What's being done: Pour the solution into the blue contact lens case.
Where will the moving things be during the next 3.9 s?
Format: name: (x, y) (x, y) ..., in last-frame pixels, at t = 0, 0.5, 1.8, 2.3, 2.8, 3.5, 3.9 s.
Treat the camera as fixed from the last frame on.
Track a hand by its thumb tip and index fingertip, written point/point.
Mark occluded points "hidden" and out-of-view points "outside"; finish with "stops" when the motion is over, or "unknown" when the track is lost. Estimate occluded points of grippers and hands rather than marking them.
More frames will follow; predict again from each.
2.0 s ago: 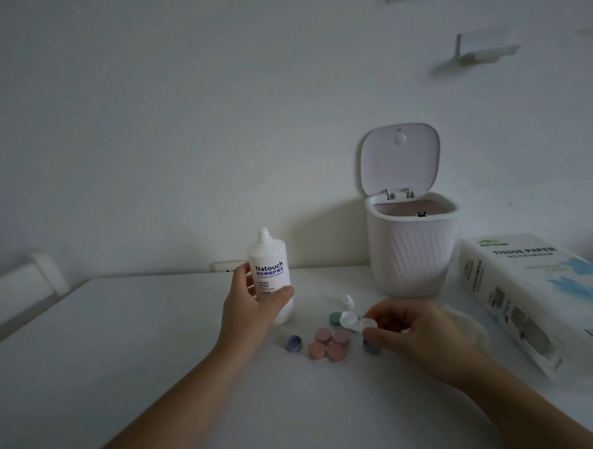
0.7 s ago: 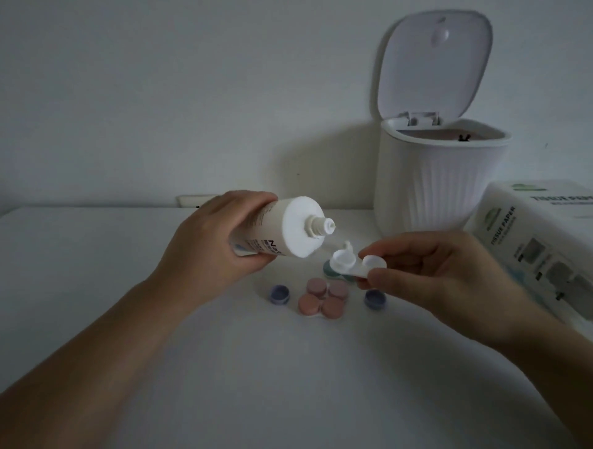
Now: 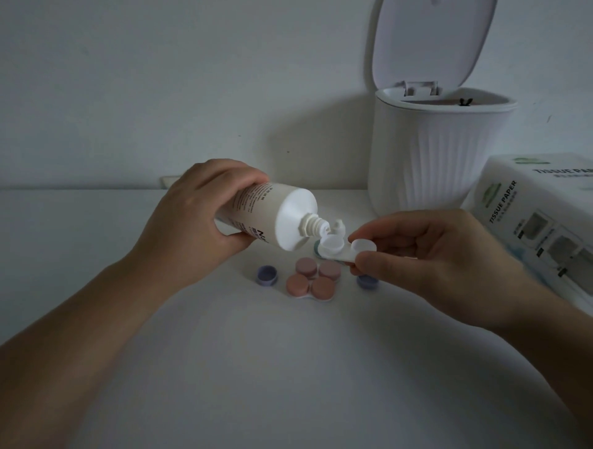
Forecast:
white Natouch solution bottle: (265, 213) (265, 211) (265, 207) (269, 206) (267, 203) (265, 198) (265, 199)
left hand: (248, 232)/(259, 181) (239, 227)/(259, 179) (241, 221)/(257, 176) (243, 221)/(259, 175) (245, 218)/(258, 171) (246, 216)/(255, 166) (248, 216)/(254, 166)
right hand: (360, 260)/(348, 243) (353, 262)/(345, 252) (358, 260)/(346, 246) (352, 257)/(345, 244) (358, 254)/(348, 245) (357, 250)/(350, 241) (359, 247)/(351, 238)

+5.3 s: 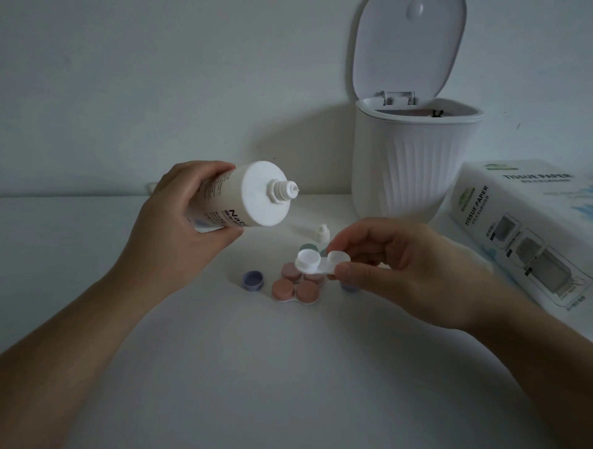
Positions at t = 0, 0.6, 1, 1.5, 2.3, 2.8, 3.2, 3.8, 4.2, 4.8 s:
white Natouch solution bottle: (237, 197) (236, 195) (237, 192) (239, 194) (237, 197) (238, 201) (241, 211) (245, 221) (255, 227) (264, 232)
white contact lens case base: (322, 262) (322, 315) (331, 328) (328, 329) (307, 323) (311, 318) (316, 307) (330, 265) (332, 276) (332, 272)
left hand: (238, 230)/(230, 174) (243, 230)/(228, 171) (243, 229)/(226, 173) (245, 232)/(227, 175) (241, 235)/(227, 178) (242, 237)/(227, 176) (241, 246)/(235, 190) (241, 246)/(239, 196) (243, 250)/(250, 199) (238, 249)/(257, 202)
right hand: (338, 272)/(331, 259) (339, 322)/(325, 300) (344, 333)/(329, 309) (353, 348)/(362, 338) (291, 361)/(310, 315) (306, 338)/(314, 312) (317, 323)/(319, 307) (337, 274)/(335, 263) (336, 284)/(340, 274) (336, 280)/(337, 273)

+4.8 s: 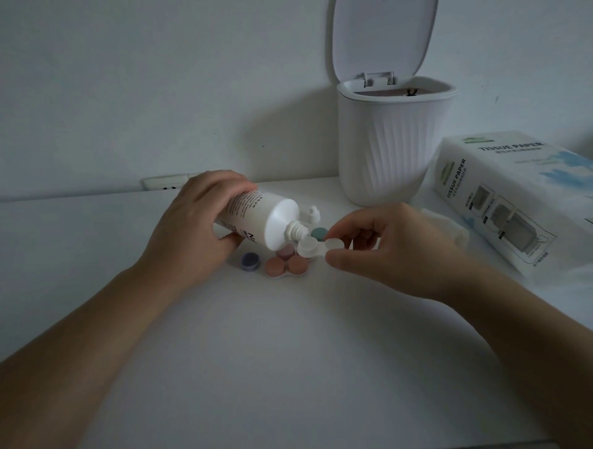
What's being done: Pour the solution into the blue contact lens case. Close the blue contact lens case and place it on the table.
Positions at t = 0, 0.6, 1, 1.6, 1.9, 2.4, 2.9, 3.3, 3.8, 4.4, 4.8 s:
white Natouch solution bottle: (257, 217) (255, 214) (255, 212) (255, 210) (254, 210) (252, 205) (223, 185) (200, 179) (199, 183) (193, 177) (193, 177)
left hand: (234, 234)/(248, 189) (230, 228)/(245, 186) (230, 223)/(243, 184) (231, 222)/(241, 181) (230, 222)/(243, 182) (242, 226)/(241, 178) (235, 217)/(213, 168) (222, 202)/(197, 172) (225, 198)/(189, 163) (297, 267)/(296, 224) (305, 269)/(305, 244)
right hand: (324, 254)/(325, 247) (322, 254)/(328, 252) (324, 254)/(328, 253) (326, 251)/(329, 251) (324, 251)/(328, 250) (328, 248)/(330, 245) (331, 244)/(328, 237) (330, 249)/(324, 234) (327, 253)/(323, 237) (329, 256)/(319, 242) (324, 260)/(311, 249)

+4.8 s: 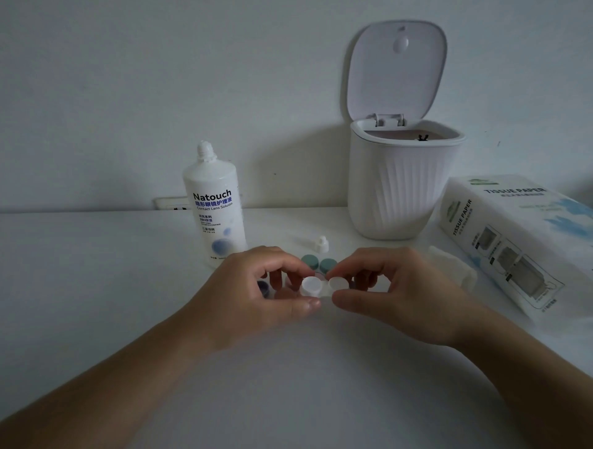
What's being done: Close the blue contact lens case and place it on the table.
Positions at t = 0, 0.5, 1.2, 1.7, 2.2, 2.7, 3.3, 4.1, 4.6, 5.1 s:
white contact lens case base: (324, 287) (320, 287) (320, 287) (313, 279) (317, 281) (316, 282) (316, 281) stops
blue lens case cap: (350, 295) (350, 295) (351, 286) (352, 260) (334, 275) (331, 279) (329, 279) (330, 275) stops
left hand: (318, 304)/(317, 277) (317, 302)/(318, 282) (313, 300)/(313, 286) (305, 292)/(307, 277) (311, 297)/(308, 277) (316, 294)/(311, 274) (311, 292)/(310, 277) (313, 290)/(311, 272) (311, 288)/(308, 273) (309, 288)/(308, 274)
right hand: (338, 296)/(323, 283) (342, 278)/(331, 269) (336, 293)/(345, 289) (347, 264)/(339, 257) (337, 287)/(322, 255) (330, 289)/(315, 263) (330, 289)/(321, 270) (316, 297)/(320, 262) (327, 282)/(318, 252) (324, 290)/(321, 271)

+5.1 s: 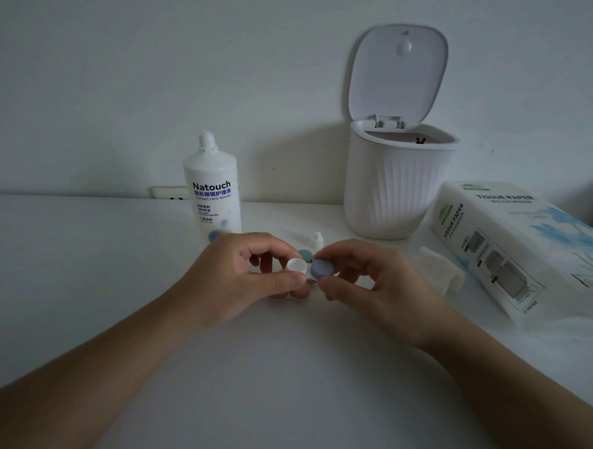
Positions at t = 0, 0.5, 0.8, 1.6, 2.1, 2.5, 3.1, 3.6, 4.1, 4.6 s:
blue lens case cap: (256, 275) (256, 275) (256, 275) (253, 279) (261, 261) (272, 249) (299, 263) (303, 268) stops
left hand: (303, 280)/(303, 267) (311, 288)/(302, 268) (307, 292)/(301, 275) (264, 284)/(269, 260) (267, 270)/(279, 255) (286, 262)/(278, 246) (309, 278)/(288, 266) (308, 281)/(292, 263) (309, 282)/(302, 256) (316, 278)/(303, 261)

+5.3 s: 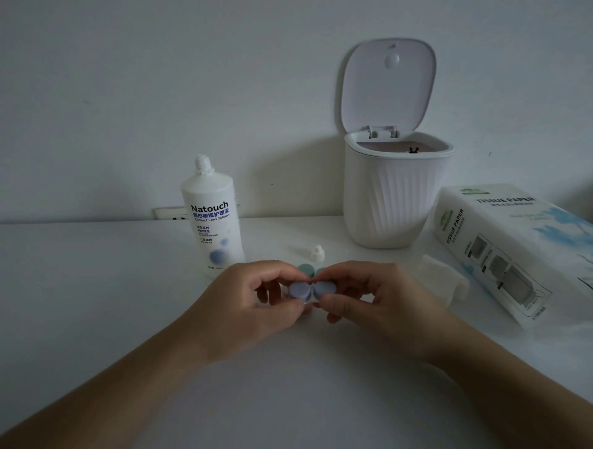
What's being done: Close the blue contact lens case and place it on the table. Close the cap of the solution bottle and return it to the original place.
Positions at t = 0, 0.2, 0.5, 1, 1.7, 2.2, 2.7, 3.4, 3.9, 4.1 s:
white contact lens case base: (312, 294) (312, 294) (311, 294) (312, 294) (312, 295) (311, 296) (312, 301) (320, 325) (321, 328) (319, 330)
blue lens case cap: (324, 290) (324, 290) (324, 289) (324, 288) (323, 290) (323, 292) (326, 297) (331, 317) (332, 322) (330, 323)
blue lens case cap: (299, 290) (300, 289) (299, 288) (299, 290) (299, 290) (298, 290) (300, 296) (308, 323) stops
left hand: (305, 300)/(312, 288) (318, 309)/(305, 280) (303, 297)/(310, 283) (304, 299)/(311, 290) (311, 300)/(301, 291) (309, 306)/(305, 297) (308, 314)/(308, 300) (212, 223)/(198, 236) (232, 239)/(200, 200) (237, 244)/(213, 213)
right hand: (317, 300)/(311, 283) (321, 300)/(312, 283) (317, 301)/(309, 283) (319, 298)/(311, 282) (319, 300)/(310, 281) (320, 301)/(308, 284) (321, 312)/(311, 290) (328, 330)/(321, 313) (330, 336)/(320, 315) (327, 326)/(327, 313)

